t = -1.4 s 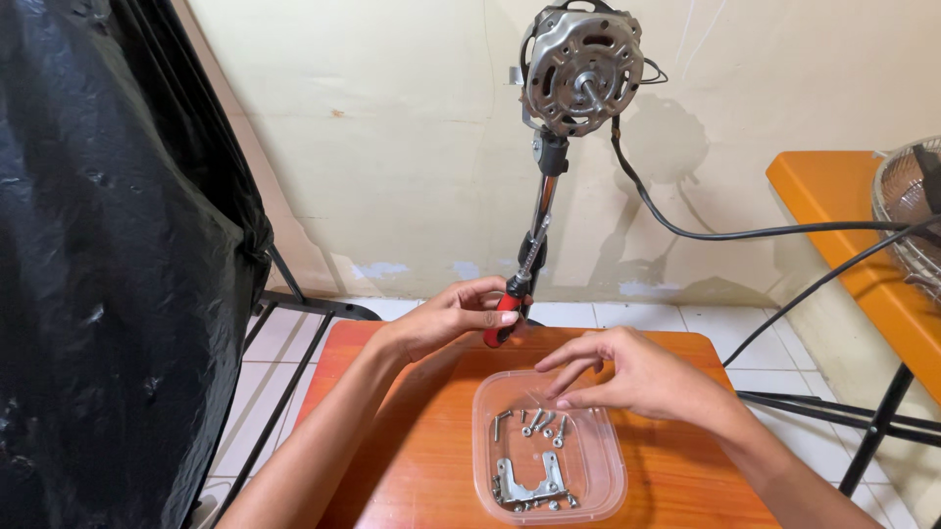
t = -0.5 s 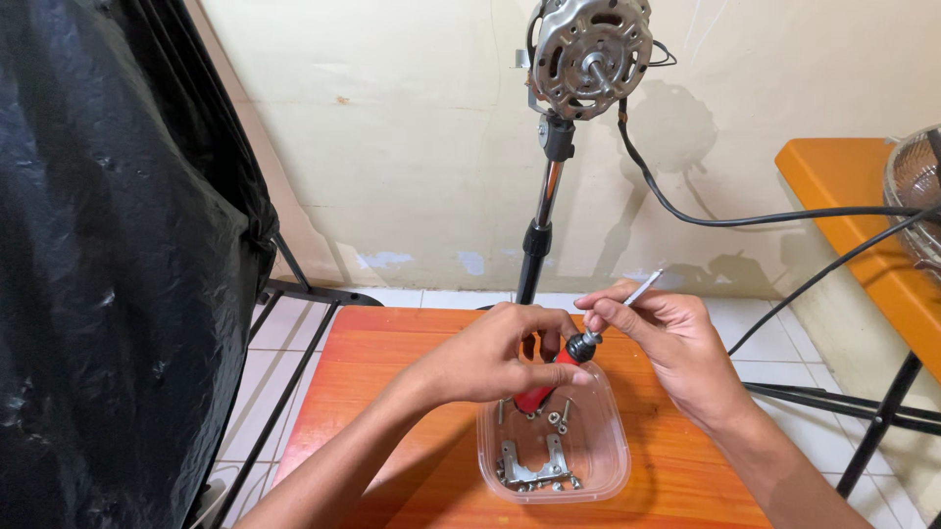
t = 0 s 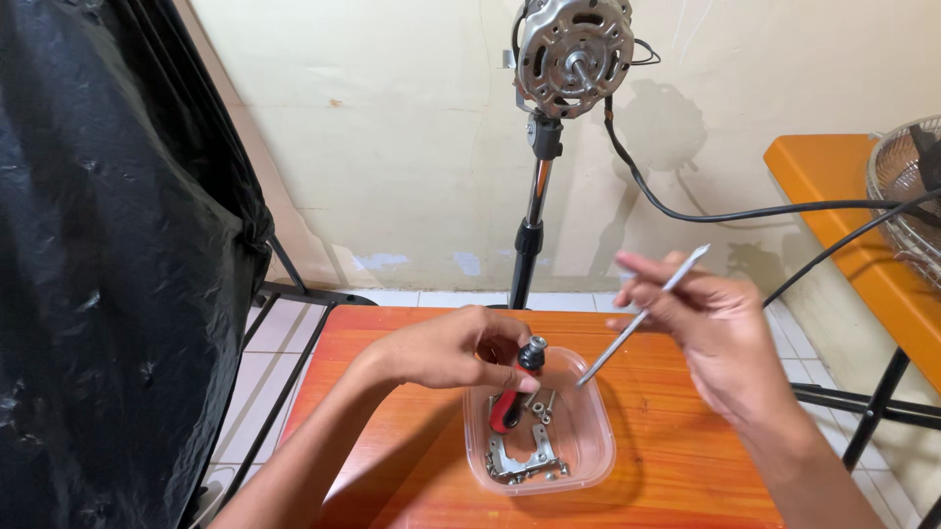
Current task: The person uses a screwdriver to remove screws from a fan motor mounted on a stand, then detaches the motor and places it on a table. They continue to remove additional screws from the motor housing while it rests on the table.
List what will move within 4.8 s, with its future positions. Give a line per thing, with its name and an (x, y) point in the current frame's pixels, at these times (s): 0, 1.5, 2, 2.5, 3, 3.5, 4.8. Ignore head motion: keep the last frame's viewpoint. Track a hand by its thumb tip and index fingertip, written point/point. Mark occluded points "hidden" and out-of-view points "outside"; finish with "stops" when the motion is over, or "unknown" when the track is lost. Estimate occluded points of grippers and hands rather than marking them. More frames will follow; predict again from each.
red and black screwdriver handle: (516, 388) (541, 423) stops
metal screwdriver shaft: (644, 314) (580, 420) stops
bolt with metal plate: hidden hidden (530, 128) (532, 137) (530, 140) (522, 139) (565, 78)
grey metal clamp plate: hidden hidden hidden hidden hidden (574, 155) (599, 129)
left hand: (533, 389)/(530, 377) (517, 268)/(524, 260) (530, 132)/(526, 119) (528, 135)/(524, 134) (530, 136)/(524, 140) (512, 139)/(513, 141) (548, 93)/(546, 73)
right hand: (642, 297)/(628, 268) (592, 230)/(574, 215) (580, 138)/(564, 135) (571, 146)/(563, 140) (572, 146)/(560, 139) (574, 142)/(559, 140) (622, 126)/(584, 121)

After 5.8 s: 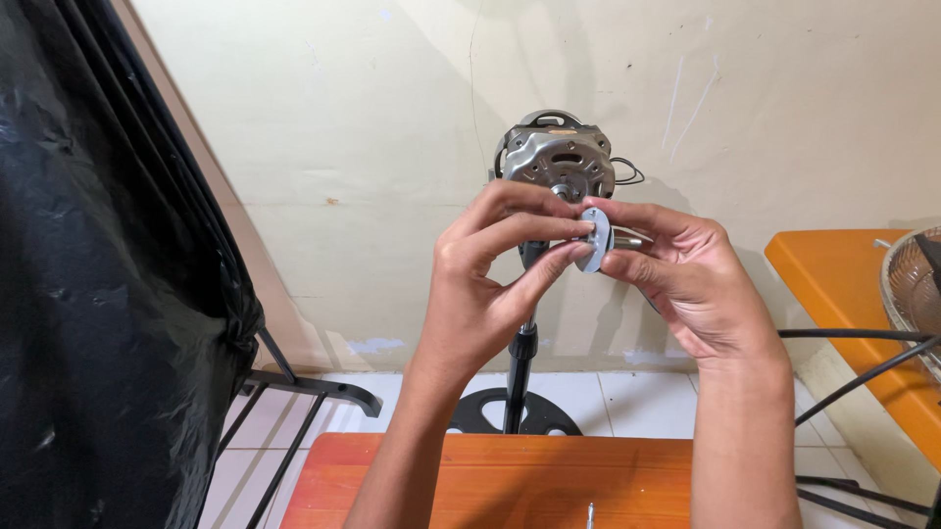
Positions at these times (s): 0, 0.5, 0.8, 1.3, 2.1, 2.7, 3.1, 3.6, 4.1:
clear plastic parts container: outside outside outside outside outside (498, 516) (412, 463) (364, 479) (364, 479)
bolt with metal plate: (597, 240) (589, 285) (572, 325) (534, 485) (425, 467) (365, 457) stops
grey metal clamp plate: (603, 240) (586, 263) (573, 297) (540, 454) (427, 458) (362, 460) stops
left hand: (579, 252)/(583, 225) (581, 287)/(595, 251) (544, 318)/(563, 291) (522, 476)/(537, 457) (520, 520)/(530, 505) (446, 479)/(458, 464) (372, 413)/(389, 396) (412, 329)/(423, 310) (503, 170)/(506, 142)
right hand: (607, 263)/(600, 206) (583, 261)/(581, 227) (568, 315)/(564, 283) (556, 477)/(532, 436) (546, 513)/(526, 466) (534, 470)/(526, 439) (447, 414)/(445, 367) (496, 298)/(518, 243) (585, 208)/(634, 147)

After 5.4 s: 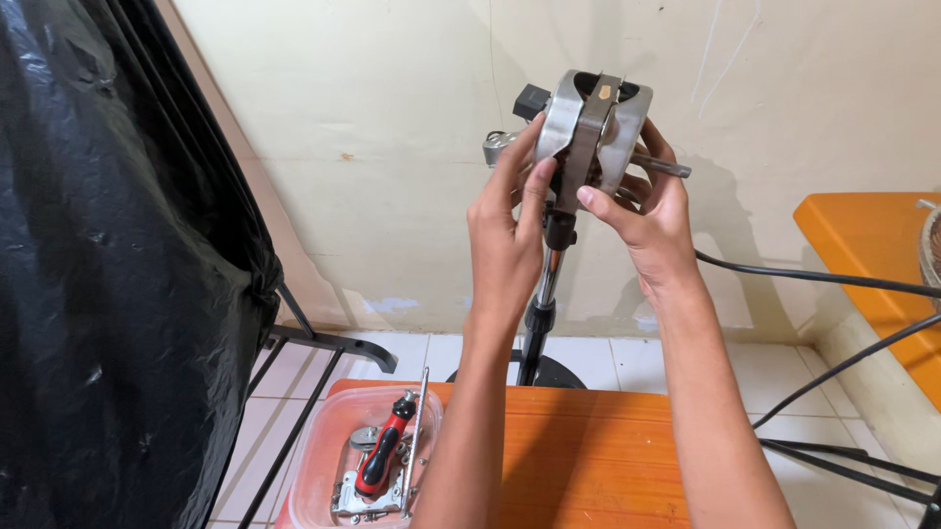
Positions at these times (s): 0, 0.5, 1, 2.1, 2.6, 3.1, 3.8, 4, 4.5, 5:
metal fan motor with black mount: (591, 140) (585, 132) (581, 136) (585, 133) (584, 131) (598, 126) (604, 115) (601, 113) (679, 66) (784, 77)
left hand: (542, 169)/(539, 125) (563, 234)/(533, 199) (571, 237)/(525, 214) (533, 220)/(528, 198) (532, 219)/(529, 196) (540, 217)/(531, 193) (541, 214)/(528, 189) (541, 209)/(532, 185) (568, 185)/(563, 153) (634, 244)/(630, 228)
right hand: (584, 197)/(634, 118) (573, 218)/(608, 162) (562, 225)/(582, 194) (556, 227)/(556, 207) (554, 225)/(555, 212) (563, 218)/(560, 199) (564, 207)/(560, 184) (564, 202)/(561, 182) (613, 175)/(615, 145) (676, 223)/(663, 201)

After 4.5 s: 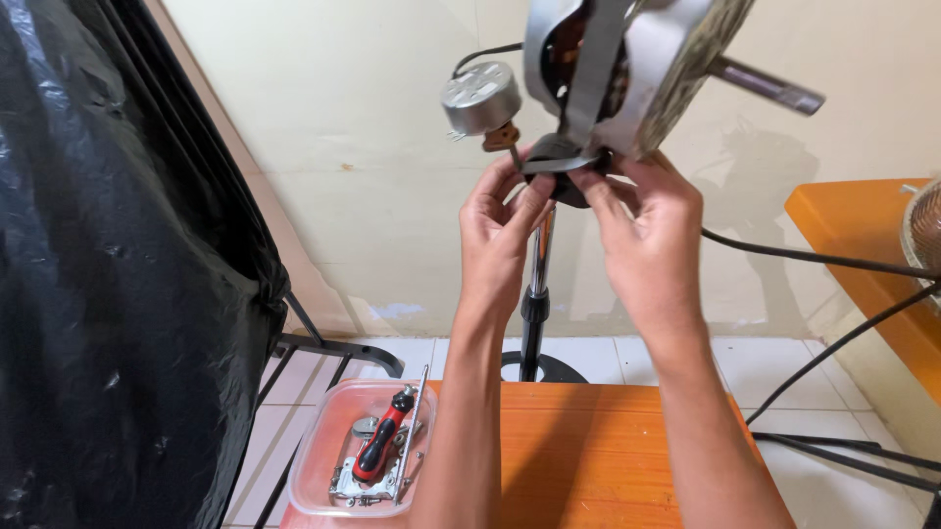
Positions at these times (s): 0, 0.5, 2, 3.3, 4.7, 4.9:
metal fan motor with black mount: (625, 66) (697, 74) (601, 410) (578, 465) (611, 480) (605, 473)
left hand: (543, 184)/(539, 153) (607, 239)/(606, 223) (578, 452)/(532, 334) outside/(559, 396) (574, 517)/(570, 445) (571, 516)/(560, 444)
right hand: (582, 172)/(582, 143) (644, 217)/(632, 196) (668, 485)/(652, 449) outside/(637, 421) (618, 518)/(623, 401) (615, 494)/(611, 396)

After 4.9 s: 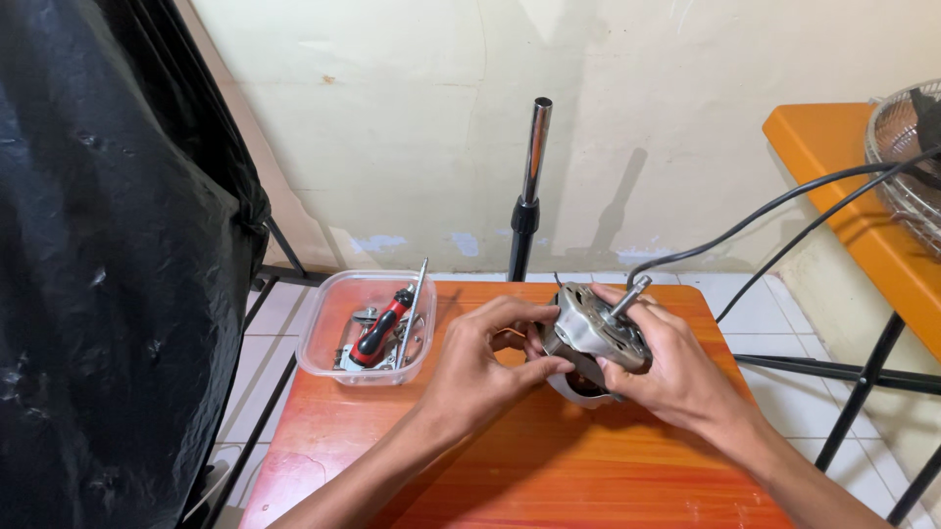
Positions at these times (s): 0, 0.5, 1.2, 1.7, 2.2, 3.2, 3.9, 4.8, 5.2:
metal fan motor with black mount: (595, 344) (586, 345) (568, 330) (576, 340) (584, 349) (592, 342) (591, 339) (596, 348) (594, 347)
left hand: (567, 372)/(558, 316) (559, 365)/(538, 317) (560, 388)/(537, 312) (563, 390)/(515, 312) (569, 399)/(548, 321) (588, 374)/(574, 291) (601, 397)/(588, 334) (596, 404)/(590, 342) (599, 405)/(590, 341)
right hand: (603, 365)/(600, 289) (585, 348)/(594, 298) (567, 326)/(556, 288) (572, 328)/(560, 295) (594, 361)/(571, 316) (634, 382)/(609, 311) (624, 371)/(605, 307) (613, 385)/(607, 326) (651, 334)/(616, 313)

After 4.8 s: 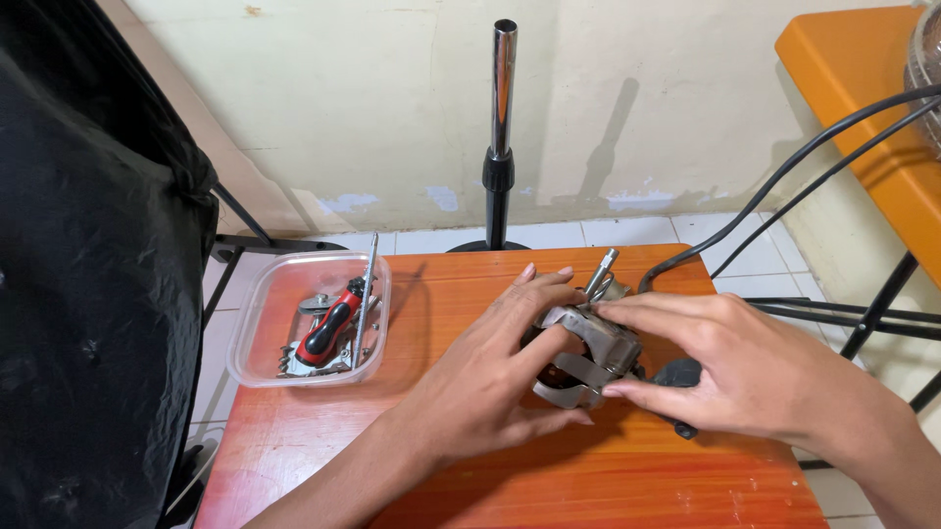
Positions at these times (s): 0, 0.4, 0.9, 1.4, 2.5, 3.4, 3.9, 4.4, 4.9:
red and black screwdriver handle: (331, 323) (331, 323) (331, 323) (331, 323) (331, 323) (331, 323) (331, 323) (339, 297) (346, 296)
metal screwdriver shaft: (365, 300) (365, 300) (365, 300) (365, 300) (365, 300) (365, 300) (372, 288) (379, 278) (388, 246)
metal fan motor with black mount: (584, 353) (582, 347) (537, 296) (516, 297) (536, 307) (533, 341) (518, 359) stops
left hand: (585, 419)/(577, 346) (589, 425)/(576, 345) (532, 332)/(499, 258) (508, 320)/(474, 242) (488, 352)/(507, 281) (475, 360)/(517, 295) (357, 303)/(374, 265) (328, 309)/(325, 279) (349, 302)/(350, 282)
right hand: (607, 392)/(598, 314) (652, 319)/(610, 292) (586, 356)/(581, 289) (561, 365)/(580, 270) (563, 376)/(573, 307) (608, 455)/(549, 287) (429, 238)/(400, 235) (395, 267)/(382, 251) (415, 206)/(404, 210)

